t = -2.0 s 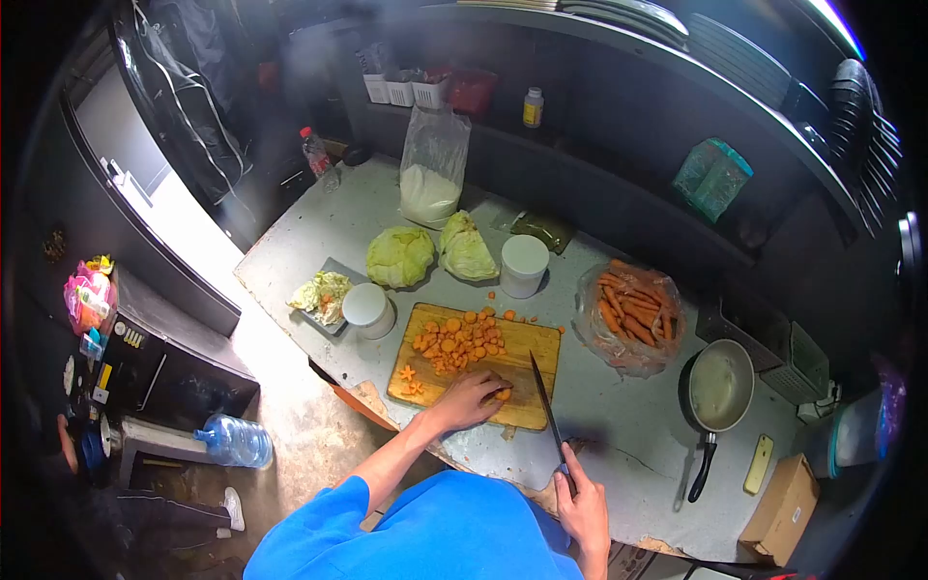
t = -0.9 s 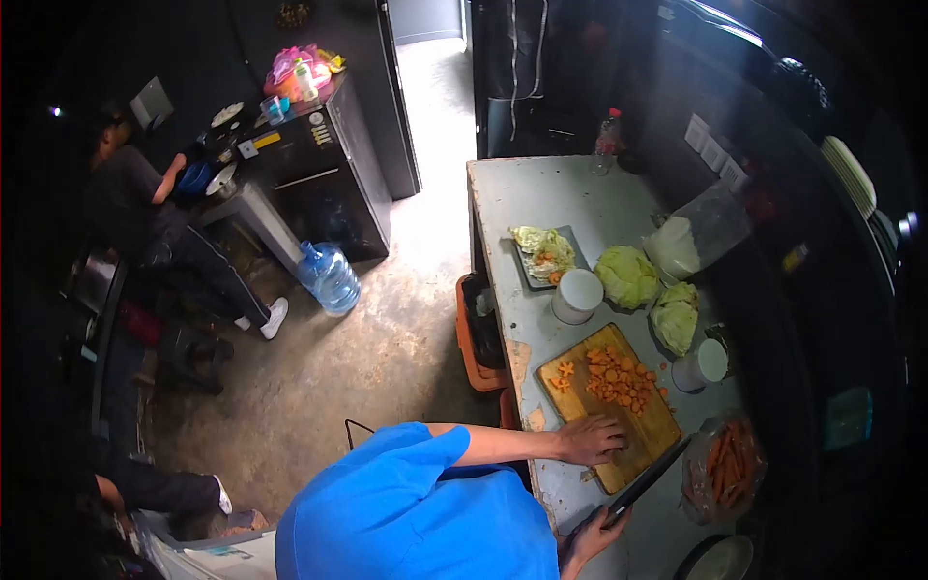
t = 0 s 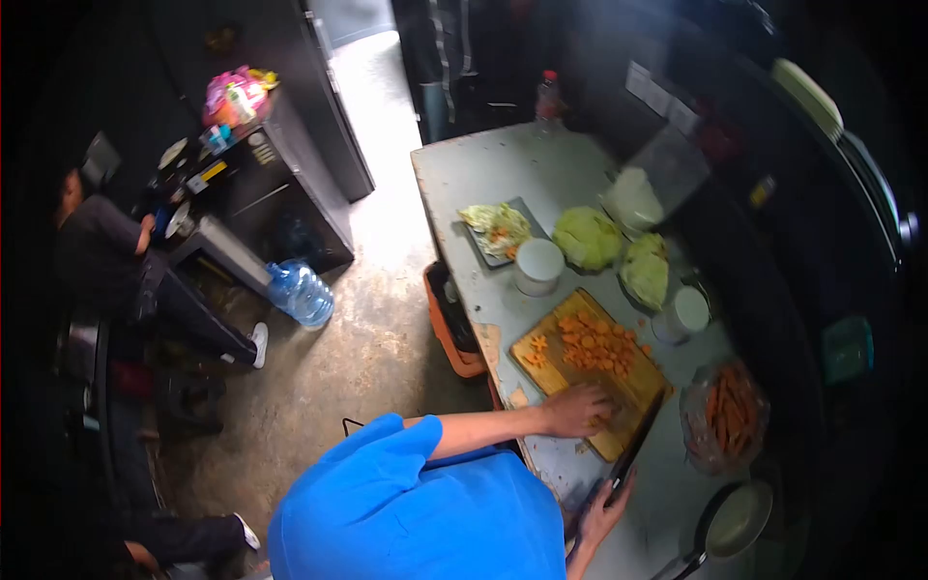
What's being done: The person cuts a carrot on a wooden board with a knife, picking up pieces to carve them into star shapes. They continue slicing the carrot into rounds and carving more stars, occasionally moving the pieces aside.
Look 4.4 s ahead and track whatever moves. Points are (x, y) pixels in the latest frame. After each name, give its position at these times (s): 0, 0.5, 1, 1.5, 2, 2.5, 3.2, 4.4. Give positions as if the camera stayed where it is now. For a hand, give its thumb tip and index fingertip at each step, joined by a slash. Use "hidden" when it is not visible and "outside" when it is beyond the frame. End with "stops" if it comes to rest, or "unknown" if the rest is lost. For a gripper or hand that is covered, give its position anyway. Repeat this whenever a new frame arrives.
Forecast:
kitchen knife with dark blade: (632, 451) (602, 474) (596, 475) (595, 475) (597, 476) (602, 484) (653, 419) (670, 432)
carrot slice with star notches: hidden (610, 411) (609, 411) (609, 411) (611, 413) (610, 414) (602, 432) (619, 442)
left hand: (601, 429)/(612, 412) (601, 419)/(619, 401) (600, 417)/(623, 394) (600, 418)/(624, 393) (601, 418)/(623, 396) (600, 419)/(608, 407) (601, 432)/(611, 426) (614, 436)/(614, 439)
right hand: (611, 479)/(632, 467) (582, 521)/(598, 500) (576, 521)/(594, 499) (572, 523)/(594, 499) (578, 523)/(596, 500) (582, 527)/(598, 506) (604, 443)/(623, 436) (620, 446)/(630, 448)

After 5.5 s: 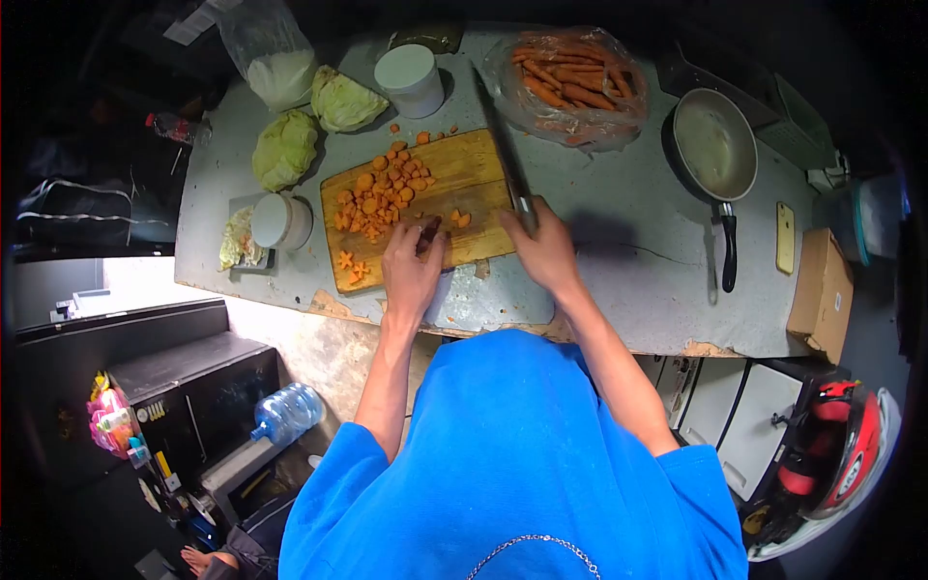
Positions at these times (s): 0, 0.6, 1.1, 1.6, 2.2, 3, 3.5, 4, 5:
kitchen knife with dark blade: (509, 159) (521, 278) (520, 286) (517, 291) (516, 289) (525, 288) (523, 288) (526, 293) (567, 166)
carrot slice with star notches: (461, 219) (462, 220) (462, 220) (462, 220) (463, 221) (460, 225) (460, 225) (462, 225) (521, 241)
left hand: (440, 235)/(429, 222) (461, 235)/(452, 213) (468, 253)/(469, 228) (469, 256)/(470, 230) (463, 240)/(455, 217) (462, 257)/(465, 232) (462, 262)/(469, 236) (462, 243)/(449, 222) (507, 255)/(487, 210)
right hand: (500, 218)/(517, 206) (559, 340)/(548, 300) (553, 343)/(542, 304) (549, 351)/(539, 311) (548, 348)/(540, 306) (564, 345)/(550, 307) (562, 345)/(546, 306) (560, 342)/(549, 306) (518, 246)/(538, 225)

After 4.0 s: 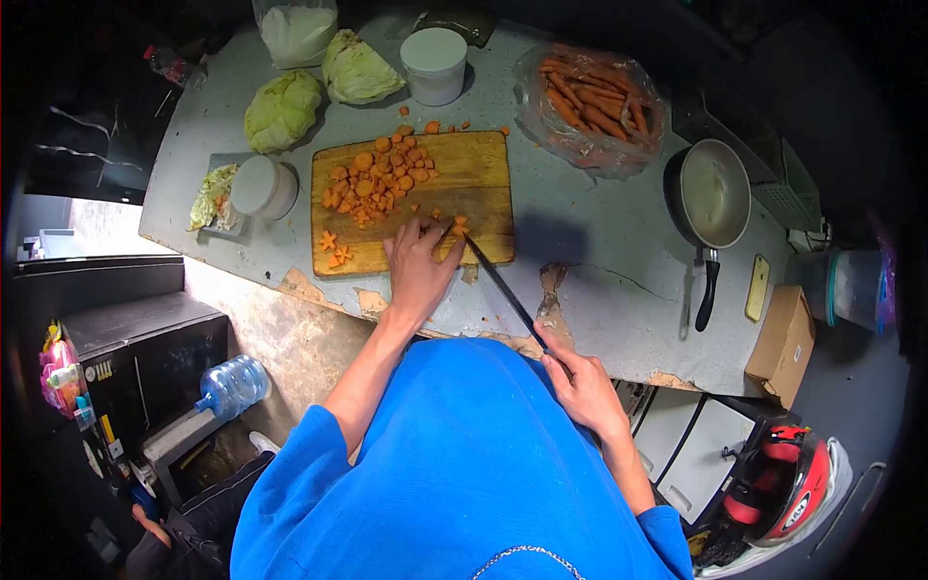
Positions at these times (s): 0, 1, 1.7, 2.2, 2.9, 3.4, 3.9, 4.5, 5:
kitchen knife with dark blade: (518, 307) (594, 194) (604, 215) (574, 214) (546, 195) (549, 193) (535, 193) (531, 217) (497, 192)
carrot slice with star notches: (461, 226) (534, 259) (541, 267) (511, 286) (484, 281) (496, 279) (470, 278) (468, 288) (439, 230)
left hand: (458, 245)/(447, 221) (518, 271)/(502, 220) (526, 281)/(510, 226) (500, 295)/(490, 243) (483, 288)/(472, 234) (489, 288)/(471, 226) (463, 282)/(451, 231) (426, 278)/(431, 249) (383, 219)/(390, 208)
right hand: (546, 360)/(539, 323) (535, 265)/(552, 245) (545, 275)/(560, 250) (515, 288)/(527, 261) (492, 277)/(507, 249) (493, 284)/(512, 257) (470, 278)/(495, 265) (466, 284)/(496, 279) (444, 234)/(468, 239)

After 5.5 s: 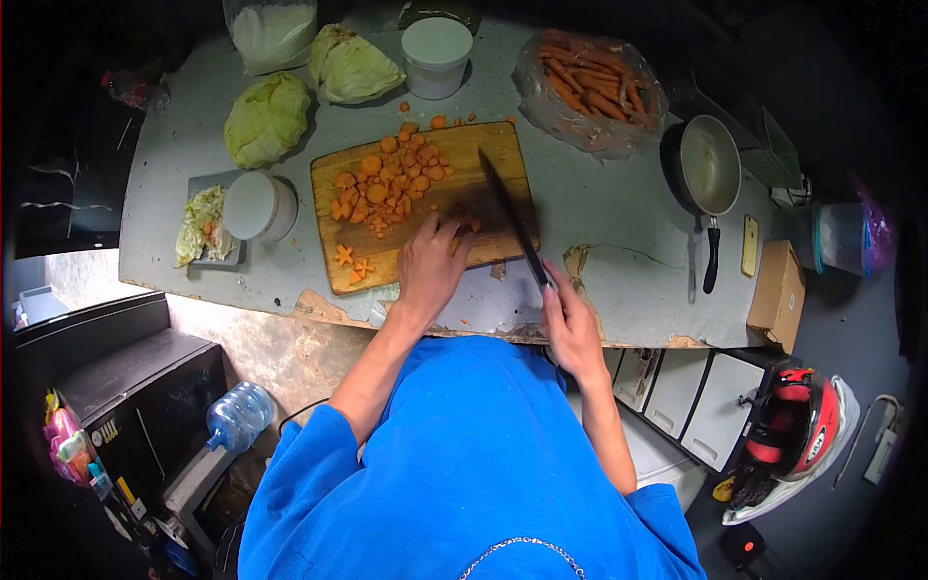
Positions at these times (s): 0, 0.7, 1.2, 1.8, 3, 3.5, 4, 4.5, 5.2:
kitchen knife with dark blade: (526, 244) (524, 299) (526, 301) (524, 302) (532, 304) (518, 307) (515, 311) (527, 321) (559, 188)
carrot slice with star notches: (467, 226) (470, 220) (470, 220) (470, 220) (472, 227) (474, 222) (474, 222) (477, 225) (517, 251)
left hand: (472, 237)/(465, 223) (494, 275)/(501, 237) (490, 273)/(495, 237) (489, 274)/(494, 238) (468, 236)/(470, 214) (471, 264)/(483, 240) (467, 274)/(486, 243) (473, 238)/(464, 222) (504, 260)/(498, 226)
right hand: (547, 290)/(546, 273) (547, 359)/(546, 324) (552, 358)/(549, 325) (549, 359)/(547, 325) (557, 365)/(555, 329) (539, 366)/(538, 330) (533, 370)/(532, 334) (554, 377)/(552, 345) (513, 256)/(530, 238)

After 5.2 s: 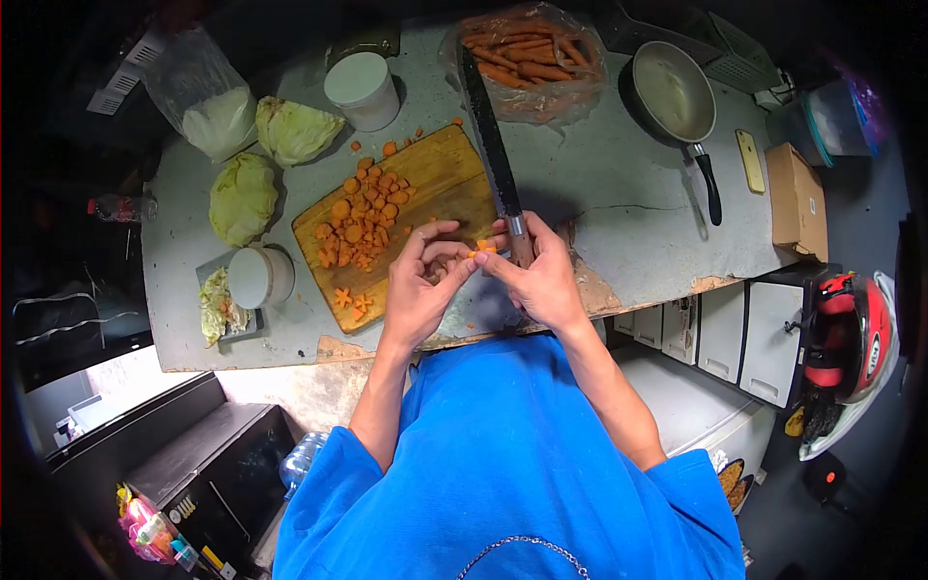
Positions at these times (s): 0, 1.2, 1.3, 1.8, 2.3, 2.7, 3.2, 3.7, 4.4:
kitchen knife with dark blade: (502, 174) (363, 232) (383, 215) (458, 212) (414, 179) (483, 225) (481, 255) (513, 247) (518, 255)
carrot slice with star notches: (484, 248) (364, 296) stops
left hand: (473, 261)/(460, 230) (313, 306)/(311, 298) (316, 306)/(315, 298) (446, 285)/(440, 271) (374, 312)/(357, 286) (358, 258)/(342, 237) (360, 253)/(349, 240) (423, 223)/(421, 213) (440, 240)/(440, 213)
right hand: (475, 255)/(493, 231) (385, 283)/(396, 265) (400, 271)/(411, 254) (451, 273)/(460, 258) (427, 230)/(438, 220) (492, 279)/(502, 265) (502, 303)/(509, 283) (530, 294)/(535, 268) (537, 296)/(541, 273)

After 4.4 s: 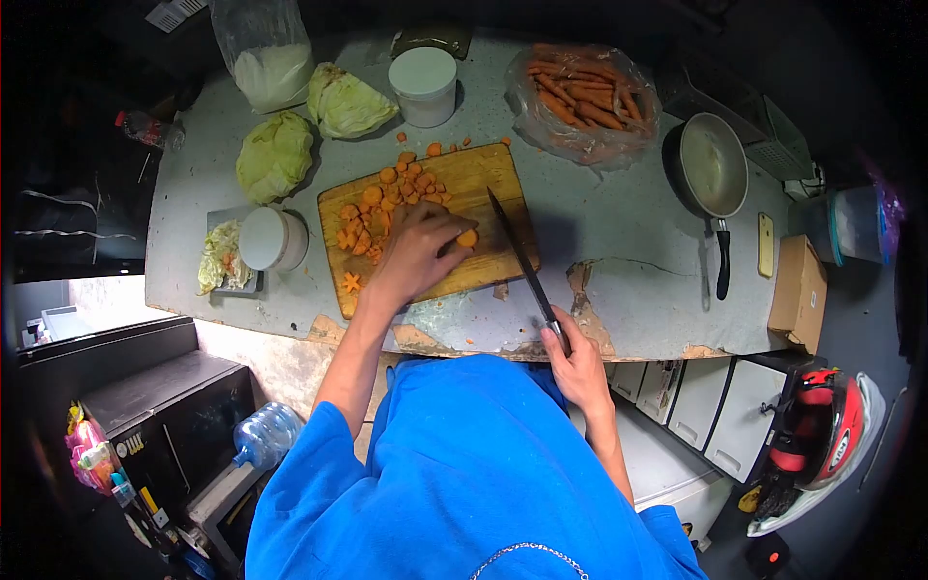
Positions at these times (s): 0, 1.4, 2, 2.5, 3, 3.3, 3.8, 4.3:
kitchen knife with dark blade: (535, 286) (532, 291) (516, 283) (524, 302) (534, 324) (530, 322) stops
right hand: (544, 329)/(551, 308) (556, 332)/(550, 309) (548, 334)/(535, 297) (556, 359)/(546, 319) (566, 386)/(560, 346) (562, 383)/(555, 343) (557, 383)/(552, 342) (556, 386)/(547, 347)

